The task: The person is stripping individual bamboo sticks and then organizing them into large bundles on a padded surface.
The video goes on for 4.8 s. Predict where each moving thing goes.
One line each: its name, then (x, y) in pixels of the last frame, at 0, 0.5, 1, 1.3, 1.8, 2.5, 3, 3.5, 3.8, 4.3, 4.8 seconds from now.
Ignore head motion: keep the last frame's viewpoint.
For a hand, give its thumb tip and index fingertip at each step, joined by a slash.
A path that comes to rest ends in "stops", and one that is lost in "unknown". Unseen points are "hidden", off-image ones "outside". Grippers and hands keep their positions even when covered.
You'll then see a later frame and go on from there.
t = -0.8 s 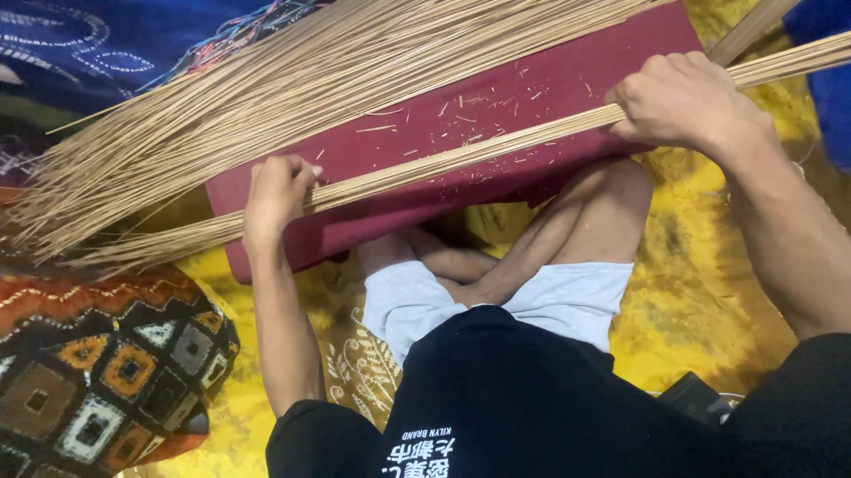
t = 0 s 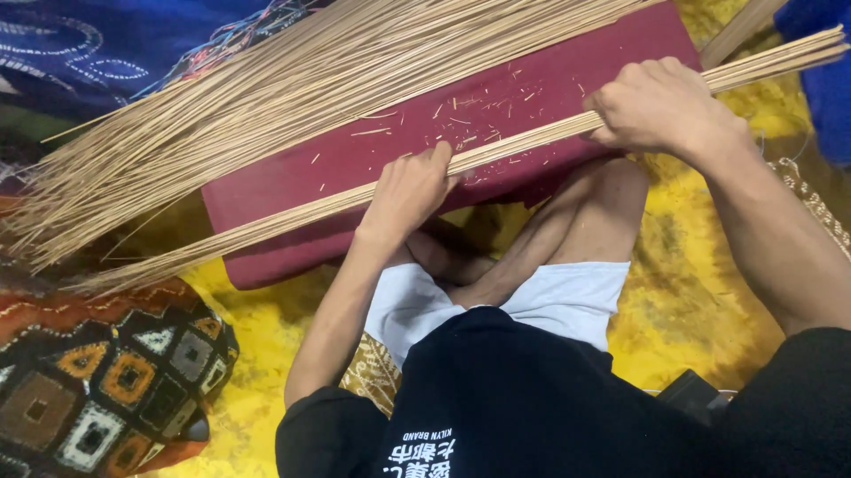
small bundle of thin bamboo sticks: (460, 162) (441, 173) (397, 182) (380, 188) (402, 191) (395, 188) (403, 193) (397, 191) (396, 189) (394, 190) (376, 185)
left hand: (462, 179)/(436, 163) (509, 161)/(478, 149) (532, 139)/(524, 121) (554, 121)/(547, 121) (568, 134)/(558, 136) (559, 129)/(553, 130) (579, 142)/(567, 142) (567, 139)/(559, 137) (575, 136)/(569, 133) (573, 123)/(573, 127) (567, 142)/(541, 136)
right hand: (610, 128)/(621, 116) (613, 127)/(633, 106) (632, 111)/(653, 100) (636, 136)/(642, 89) (846, 1)/(743, 31) (702, 86)/(697, 73) (837, 0)/outside (728, 90)/(698, 20) (665, 124)/(682, 119) (652, 136)/(667, 127) (666, 124)/(670, 113)

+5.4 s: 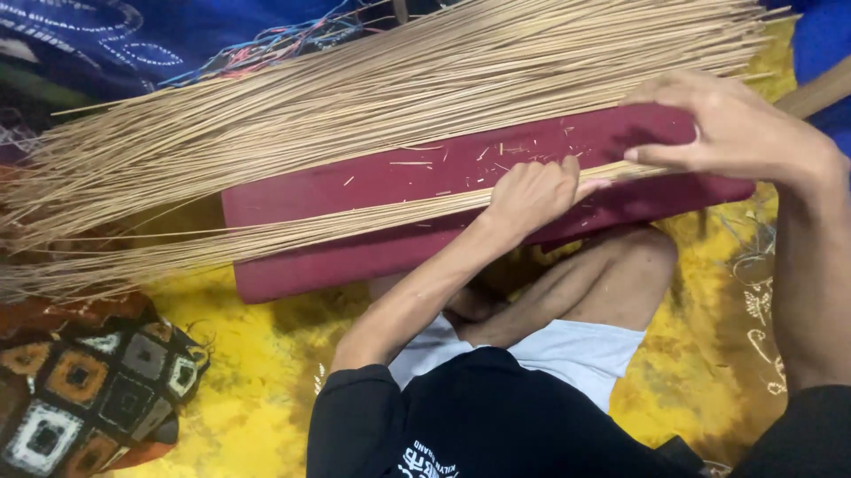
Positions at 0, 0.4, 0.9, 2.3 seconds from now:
left hand: (599, 182)/(554, 175) (589, 161)/(538, 163) (477, 188)/(428, 161) (313, 45)/(309, 44)
right hand: (635, 154)/(636, 103) (571, 79)/(545, 68) (590, 129)/(604, 111) (620, 153)/(612, 133)

